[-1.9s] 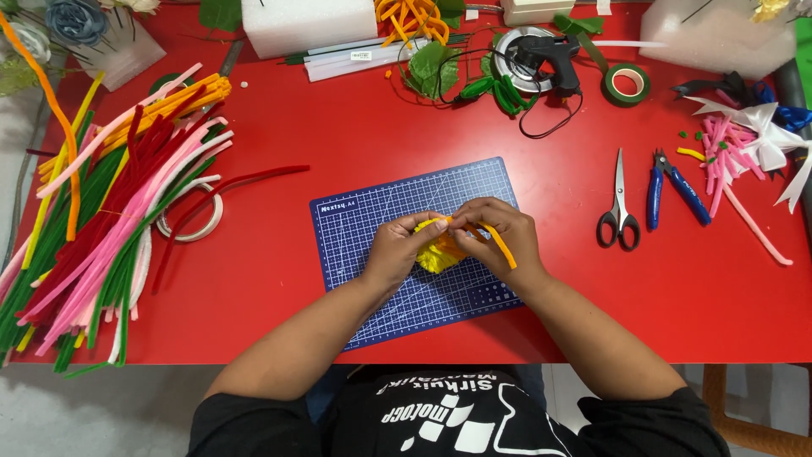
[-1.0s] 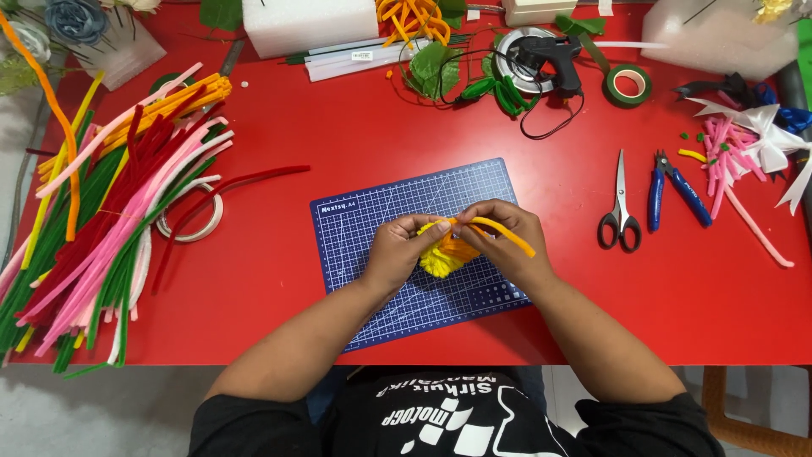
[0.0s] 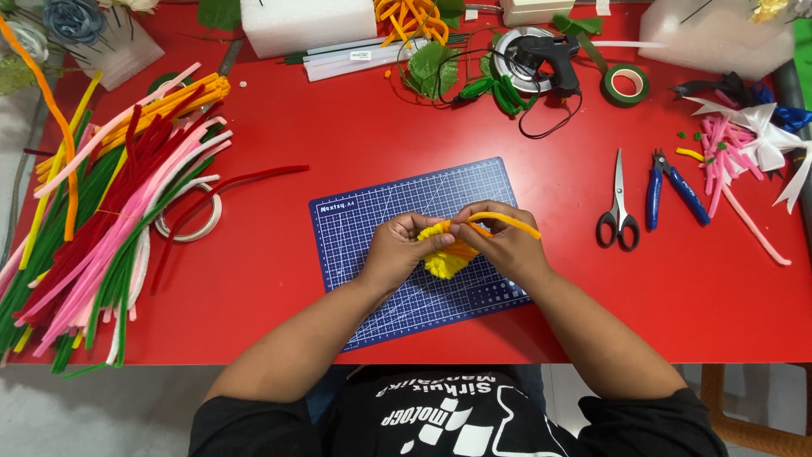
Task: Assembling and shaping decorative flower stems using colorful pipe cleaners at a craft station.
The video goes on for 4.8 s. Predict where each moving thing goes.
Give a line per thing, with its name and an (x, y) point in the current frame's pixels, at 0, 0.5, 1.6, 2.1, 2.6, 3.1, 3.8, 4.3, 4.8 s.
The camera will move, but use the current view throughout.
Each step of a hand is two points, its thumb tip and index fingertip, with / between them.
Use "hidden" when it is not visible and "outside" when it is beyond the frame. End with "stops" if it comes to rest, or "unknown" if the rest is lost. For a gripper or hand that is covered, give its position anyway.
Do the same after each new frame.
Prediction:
yellow and orange pipe cleaner petal: (447, 253) (447, 252) (449, 249) (449, 251) (449, 254) (445, 251) (446, 253) (449, 258) (453, 269)
left hand: (453, 239)/(445, 222) (451, 231)/(448, 213) (444, 221)/(445, 213) (449, 237)/(443, 225) (449, 236)/(442, 232) (448, 227)/(439, 224) (448, 229)/(439, 226) (444, 233)/(434, 228) (448, 249)/(443, 240)
right hand: (453, 228)/(456, 218) (453, 224)/(455, 214) (454, 223)/(458, 212) (461, 210)/(458, 204) (463, 209)/(464, 204) (469, 229)/(461, 215) (461, 223)/(450, 213) (469, 223)/(465, 219) (467, 232)/(454, 219)

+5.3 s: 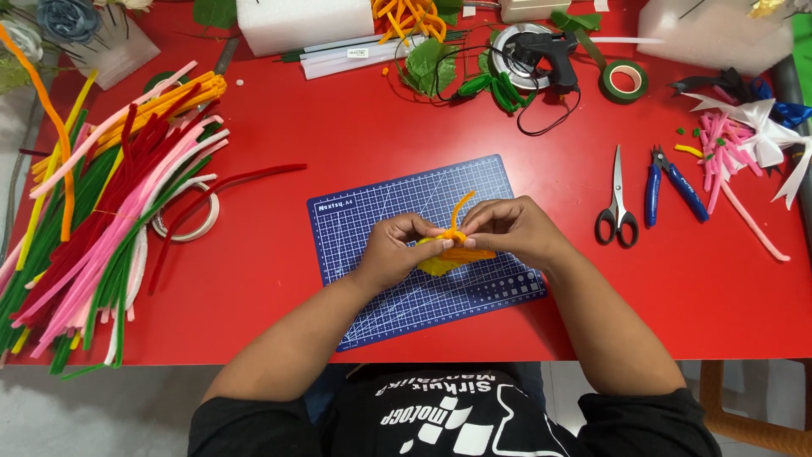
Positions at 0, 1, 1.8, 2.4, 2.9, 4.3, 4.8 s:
yellow and orange pipe cleaner petal: (449, 256) (448, 251) (449, 255) (451, 255) (449, 258) (442, 241) (444, 234)
left hand: (449, 249)/(443, 238) (446, 242)/(442, 231) (450, 239)/(451, 220) (451, 243)/(453, 227) (450, 236)/(449, 224) (436, 214)/(433, 205) (431, 215)/(429, 204)
right hand: (464, 245)/(463, 234) (455, 242)/(463, 233) (460, 218)/(455, 206) (468, 211)/(467, 207) (453, 227)/(452, 220) (440, 229)/(469, 247) (491, 213)/(481, 188)

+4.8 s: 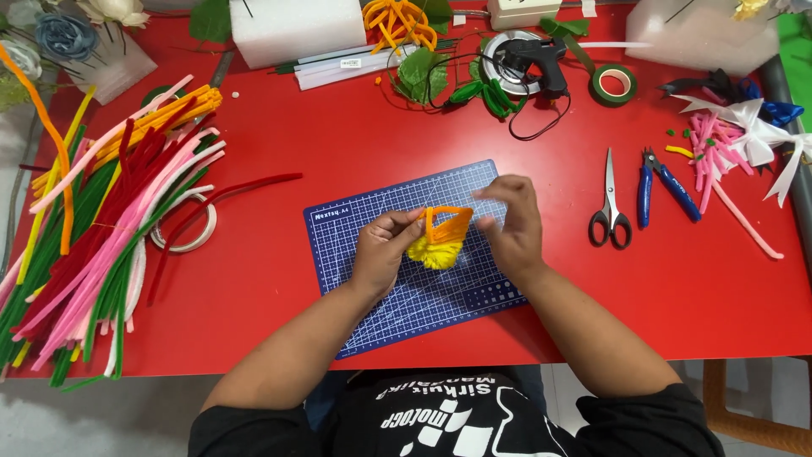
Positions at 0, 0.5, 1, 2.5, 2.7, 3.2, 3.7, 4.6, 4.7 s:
yellow and orange pipe cleaner petal: (439, 239) (445, 247) (446, 251) (446, 250) (445, 249) (444, 248) (443, 248) (445, 263) (444, 264)
left hand: (425, 220)/(423, 210) (432, 228)/(431, 218) (436, 230)/(437, 219) (448, 253)/(443, 218) (446, 247)/(439, 211) (447, 244)/(441, 214) (443, 246)/(439, 211) (443, 263)/(444, 236) (440, 262)/(437, 235)
right hand: (483, 218)/(474, 193) (443, 243)/(444, 231) (453, 223)/(456, 218) (443, 235)/(447, 215) (443, 225)/(444, 209) (444, 222)/(444, 210) (448, 227)/(436, 217) (450, 233)/(446, 217) (448, 234)/(443, 219)

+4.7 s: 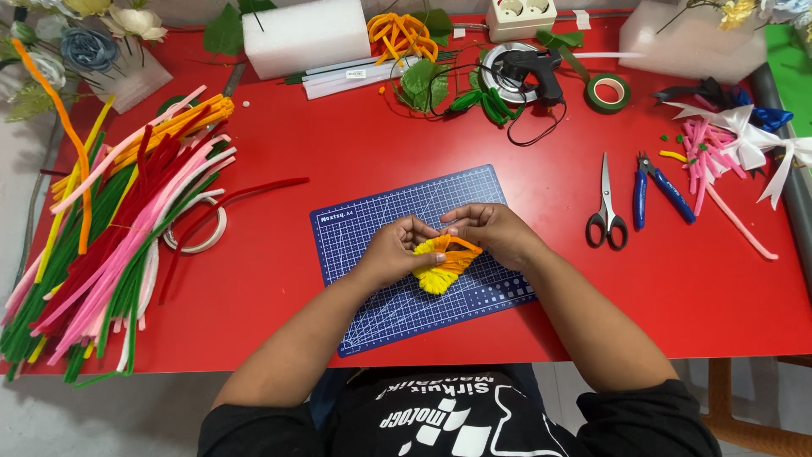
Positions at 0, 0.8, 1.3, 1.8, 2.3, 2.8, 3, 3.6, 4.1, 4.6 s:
yellow and orange pipe cleaner petal: (444, 263) (440, 254) (436, 254) (435, 251) (433, 248) (398, 200) (424, 211) (438, 219) (434, 236) (440, 243)
left hand: (440, 260)/(437, 234) (441, 243)/(438, 230) (438, 236)/(437, 229) (440, 233)/(439, 229) (437, 237)/(435, 225) (383, 186)/(377, 165) (403, 199)/(403, 176) (205, 152)/(187, 132) (401, 228)/(395, 202) (435, 227)/(432, 216)
right hand: (448, 234)/(443, 220) (445, 237)/(447, 209) (441, 232)/(441, 207) (440, 229)/(442, 210) (441, 223)/(438, 206) (464, 185)/(459, 172) (437, 215)/(443, 182) (454, 214)/(456, 183) (447, 223)/(444, 202) (440, 227)/(441, 211)

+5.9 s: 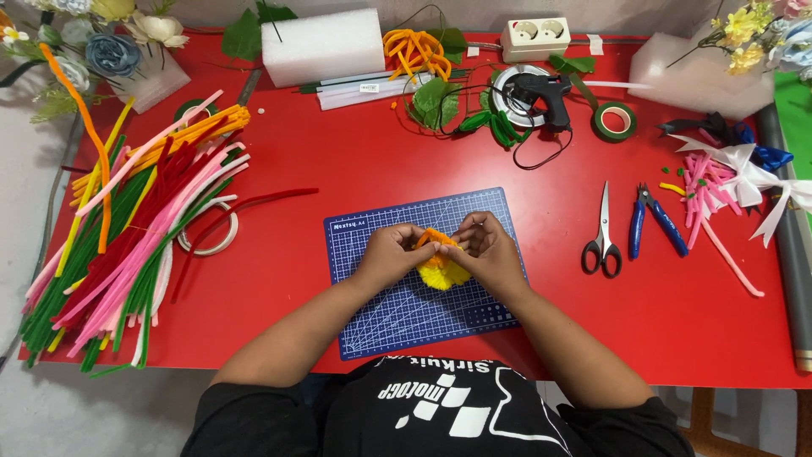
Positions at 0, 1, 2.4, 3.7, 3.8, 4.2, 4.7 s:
yellow and orange pipe cleaner petal: (441, 261) (440, 258) (453, 232) stops
bundle of orange pipe cleaners: (170, 146) (170, 146) (170, 146) (170, 146) (170, 146) (187, 100) (193, 142)
single orange pipe cleaner: hidden hidden hidden hidden (224, 84) (148, 46) (285, 145)
left hand: (439, 248)/(434, 241) (441, 256)/(437, 226) (201, 158)/(192, 151) (215, 93)/(220, 94) (215, 93)/(216, 93) (152, 58)/(153, 56) (266, 143)/(276, 136)
right hand: (445, 251)/(462, 228) (446, 245)/(452, 233) (497, 196)/(496, 190) (489, 204)/(486, 199) (489, 203)/(486, 198) (489, 202)/(486, 198) (458, 208)/(460, 193)

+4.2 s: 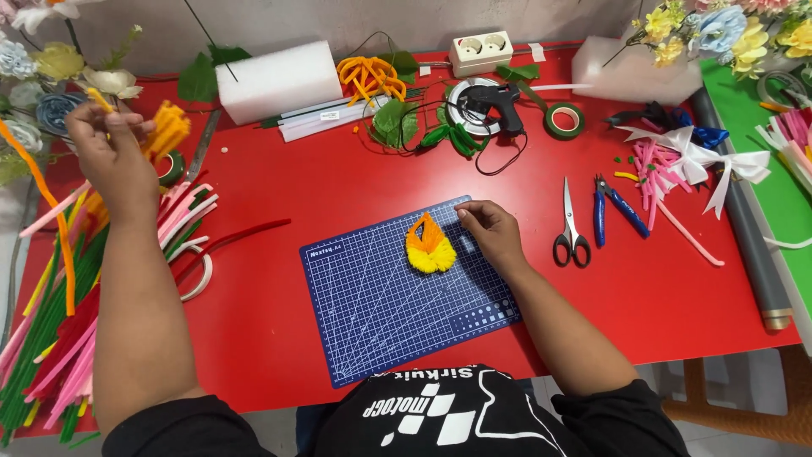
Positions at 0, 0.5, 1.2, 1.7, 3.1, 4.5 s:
yellow and orange pipe cleaner petal: (430, 245) (431, 247) (420, 239) (420, 239) (424, 249) (400, 245)
bundle of orange pipe cleaners: (147, 150) (157, 191) (149, 200) (162, 197) (157, 191) (157, 191)
single orange pipe cleaner: (101, 103) (253, 182) (249, 197) (282, 173) (425, 279) (514, 240)
left hand: (106, 114)/(107, 111) (233, 182)/(243, 174) (245, 196)/(245, 189) (219, 190)/(226, 179) (398, 235)/(397, 213) (393, 230)/(396, 220)
right hand: (460, 213)/(457, 208) (431, 222)/(430, 207) (271, 198)/(267, 192) (375, 160)/(374, 149) (416, 307)/(401, 252) (419, 224)/(411, 218)

